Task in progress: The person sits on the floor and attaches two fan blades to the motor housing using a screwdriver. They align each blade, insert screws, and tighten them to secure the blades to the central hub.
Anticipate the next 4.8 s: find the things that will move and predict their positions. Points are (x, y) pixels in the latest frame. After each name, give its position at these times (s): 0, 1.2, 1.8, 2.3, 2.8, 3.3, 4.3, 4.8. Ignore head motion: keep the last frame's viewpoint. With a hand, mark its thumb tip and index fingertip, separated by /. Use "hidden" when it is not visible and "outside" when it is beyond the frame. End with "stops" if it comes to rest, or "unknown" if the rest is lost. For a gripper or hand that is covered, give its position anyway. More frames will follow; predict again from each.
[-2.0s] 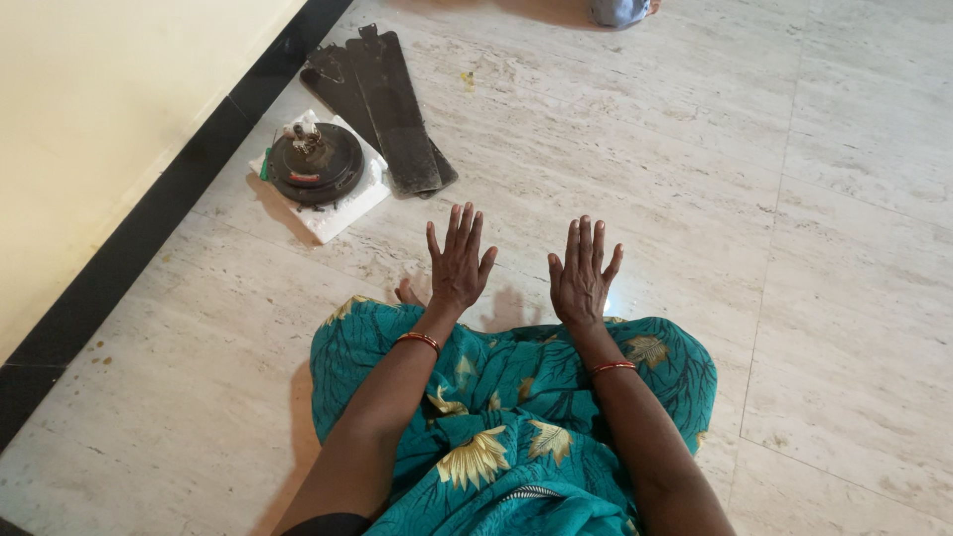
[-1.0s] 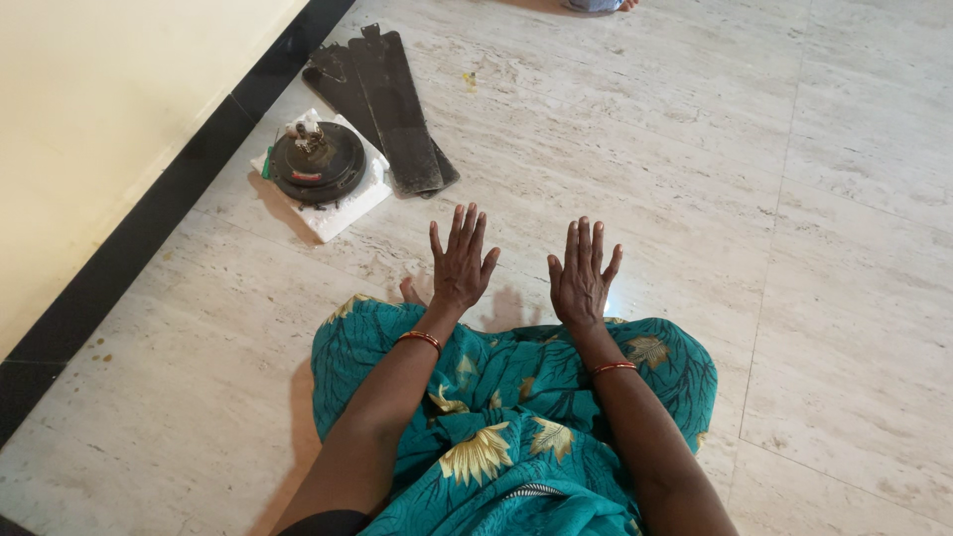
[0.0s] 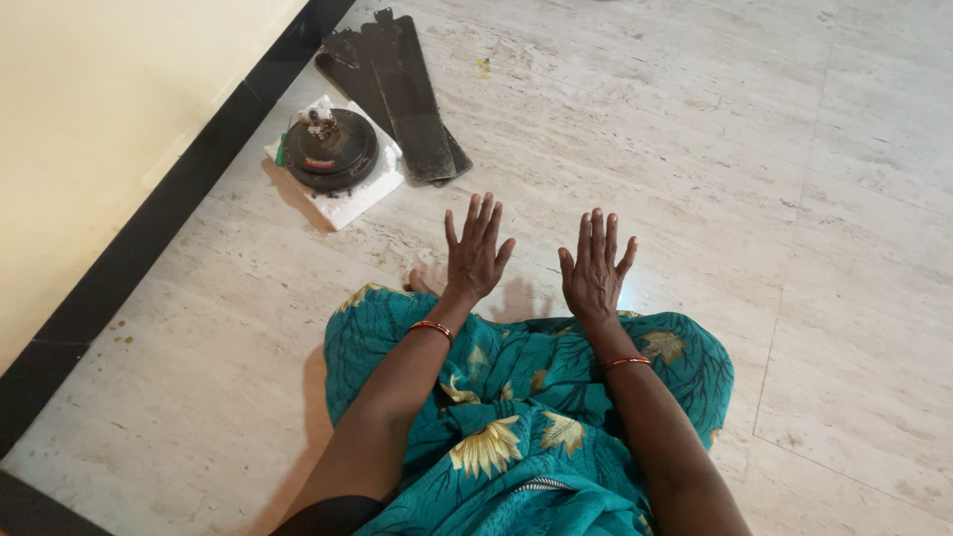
round black fan motor housing: (331, 149) (290, 150) (318, 174) (435, 229) (569, 250) stops
white foam block: (348, 198) (306, 211) (332, 238) (437, 291) (522, 317) (555, 299) stops
dark brown fan blade: (410, 98) (410, 98) (410, 98) (410, 98) (410, 98) (425, 100) (432, 65) (426, 105)
left hand: (513, 240)/(498, 202) (229, 135)/(243, 143) (279, 147)/(277, 163) (400, 191)/(382, 216) (460, 224)/(455, 245) (421, 216)/(429, 229) (418, 181)/(424, 191) (470, 141)/(488, 159)
right hand: (560, 252)/(588, 216) (353, 204)/(375, 196) (385, 216)/(407, 214) (493, 260)/(509, 255) (586, 238)/(590, 238) (467, 187)/(505, 155) (489, 154)/(495, 150) (455, 196)/(456, 175)

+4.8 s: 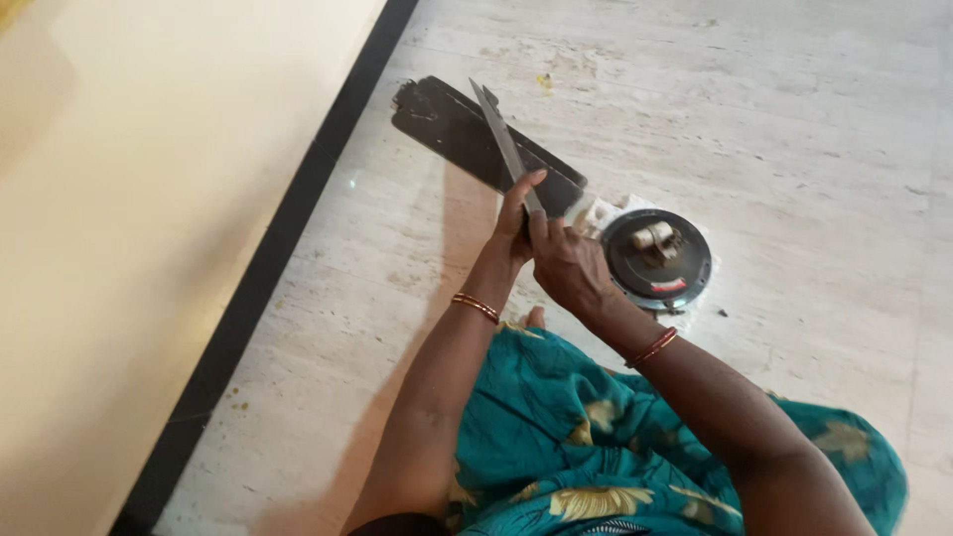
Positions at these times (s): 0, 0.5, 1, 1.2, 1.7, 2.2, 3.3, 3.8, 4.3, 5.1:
dark brown fan blade: (506, 149) (697, 483) hidden outside (508, 419) (470, 319) (444, 248) (441, 249) (448, 252) (449, 252)
left hand: (542, 165)/(559, 177) (518, 379)/(595, 360) (499, 437)/(595, 475) (436, 396)/(541, 384) (473, 285)/(486, 279) (428, 264)/(438, 256) (408, 249)/(418, 241) (406, 254)/(414, 250) (409, 255)/(417, 253) (412, 255)/(422, 250)
right hand: (542, 237)/(541, 214) (867, 278)/(862, 246) outside/(902, 375) (943, 381)/(894, 356) (661, 355)/(633, 340) outside (654, 320)/(692, 304) (644, 313)/(679, 302) (663, 309)/(676, 304) (686, 313)/(693, 314)

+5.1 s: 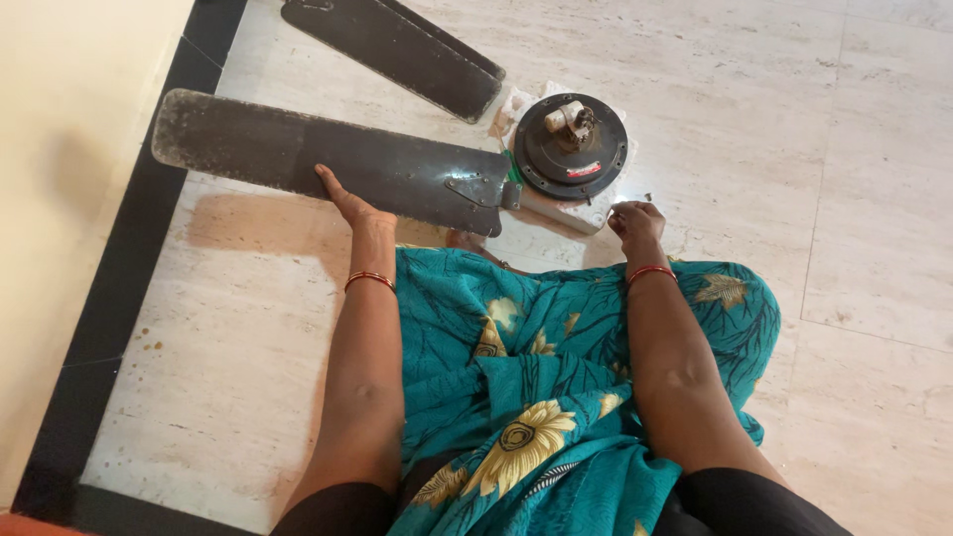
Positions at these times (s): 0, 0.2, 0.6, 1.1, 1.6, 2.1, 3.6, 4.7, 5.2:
dark brown fan blade: (331, 159) (330, 160) (328, 158) (326, 159) (332, 162) (332, 158) (328, 179) (330, 173) (323, 185)
green-handled screwdriver: (511, 167) (511, 167) (511, 167) (511, 167) (511, 167) (511, 167) (511, 166) (521, 247) (542, 238)
left hand: (317, 169)/(334, 164) (316, 170)/(331, 167) (314, 169)/(336, 162) (316, 170)/(333, 165) (315, 170)/(333, 169) (317, 168)/(335, 161) (307, 183)/(336, 177) (314, 177)/(341, 170) (318, 195)/(331, 188)
right hand: (618, 204)/(625, 205) (626, 216)/(633, 219) (598, 202)/(610, 191) (591, 199)/(597, 201) (619, 204)/(628, 196) (586, 205)/(607, 188) (533, 212)/(517, 190) (544, 249)/(532, 234) (548, 196)/(519, 170)

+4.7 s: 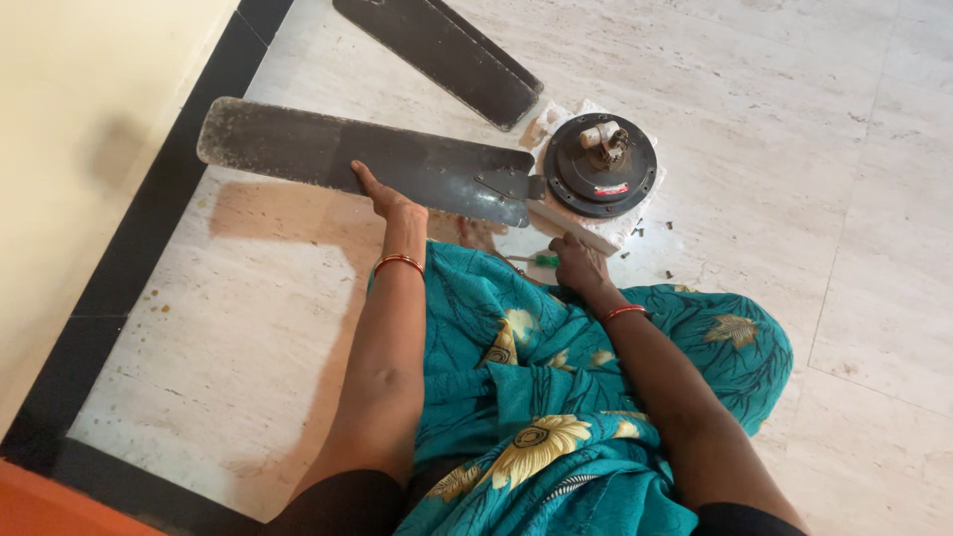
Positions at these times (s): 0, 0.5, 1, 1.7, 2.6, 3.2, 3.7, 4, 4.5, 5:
round black fan motor housing: (600, 164) (609, 152) (613, 147) (620, 144) stops
dark brown fan blade: (366, 161) (359, 171) (363, 170) (411, 178) (394, 183) (396, 183) (397, 183) (398, 184) (400, 182) (402, 175)
green-handled screwdriver: (539, 259) (558, 254) stops
small dark screw: (624, 255) (624, 255) (624, 255) (624, 255) (624, 255) (668, 247) (661, 260) hidden hidden hidden
left hand: (353, 162)/(376, 160) (354, 180)/(364, 176) (357, 177)/(367, 175) (447, 177)/(448, 173) (437, 186)/(433, 181) (438, 188)/(434, 183) (438, 187)/(434, 183) (430, 188)/(429, 185) (430, 184)/(429, 181) (437, 182)/(435, 182)
right hand: (562, 264)/(551, 248) (573, 213)/(550, 184) (583, 204)/(567, 182) (566, 165)/(565, 161) (658, 224)/(663, 212) (657, 222)/(658, 213) (640, 234)/(650, 224) (655, 230)/(653, 225) (656, 232)/(660, 221) (623, 206)/(622, 202)

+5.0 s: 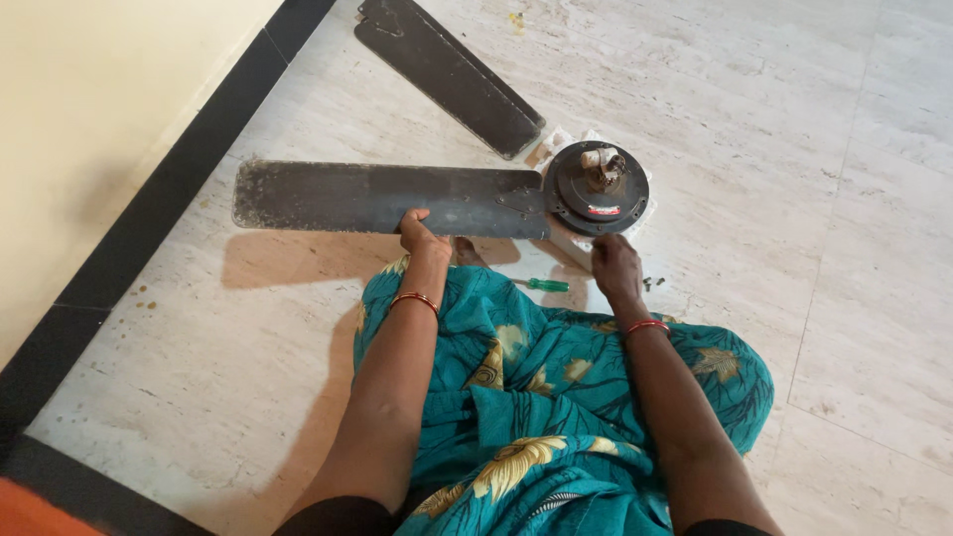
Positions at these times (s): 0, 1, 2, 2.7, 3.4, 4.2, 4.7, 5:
round black fan motor housing: (597, 188) (585, 179) stops
dark brown fan blade: (390, 199) (365, 195) (370, 189) (379, 191) stops
small dark screw: hidden hidden (565, 199) (540, 177) stops
left hand: (424, 210)/(421, 210) (399, 205)/(395, 200) (401, 199)/(402, 198) (405, 202)/(406, 202) stops
right hand: (598, 249)/(597, 244) (632, 165)/(633, 163) (573, 199)/(574, 191) (548, 181)/(541, 175) (536, 188)/(539, 180) (546, 177)/(539, 170) stops

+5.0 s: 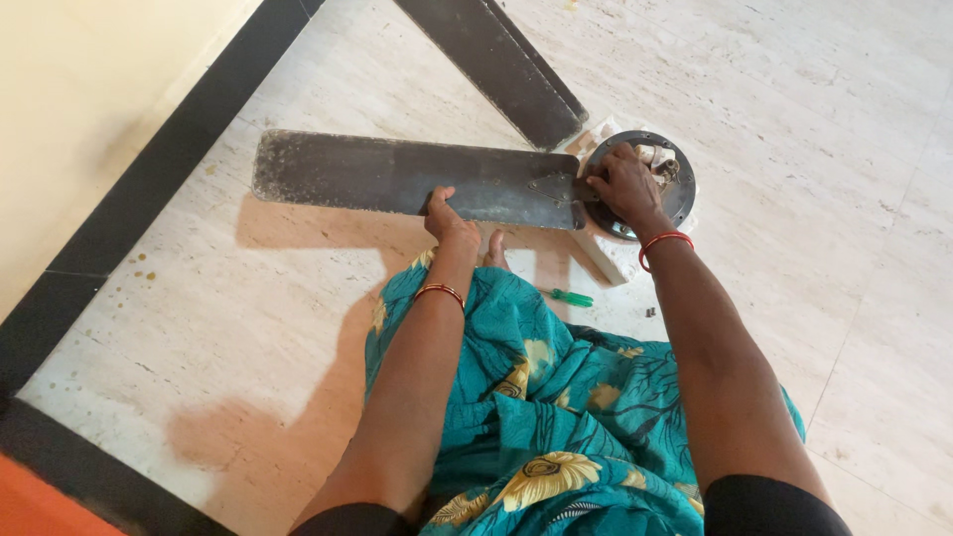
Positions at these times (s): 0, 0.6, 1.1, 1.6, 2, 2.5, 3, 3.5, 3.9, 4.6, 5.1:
right hand: (591, 182)/(598, 173) (594, 181)/(595, 178) (596, 179)/(595, 175) (589, 181)/(595, 177) (593, 180)/(587, 180) (595, 182)/(598, 176) (593, 178)/(593, 175) (604, 172)/(599, 163) (609, 178)/(602, 171) stops

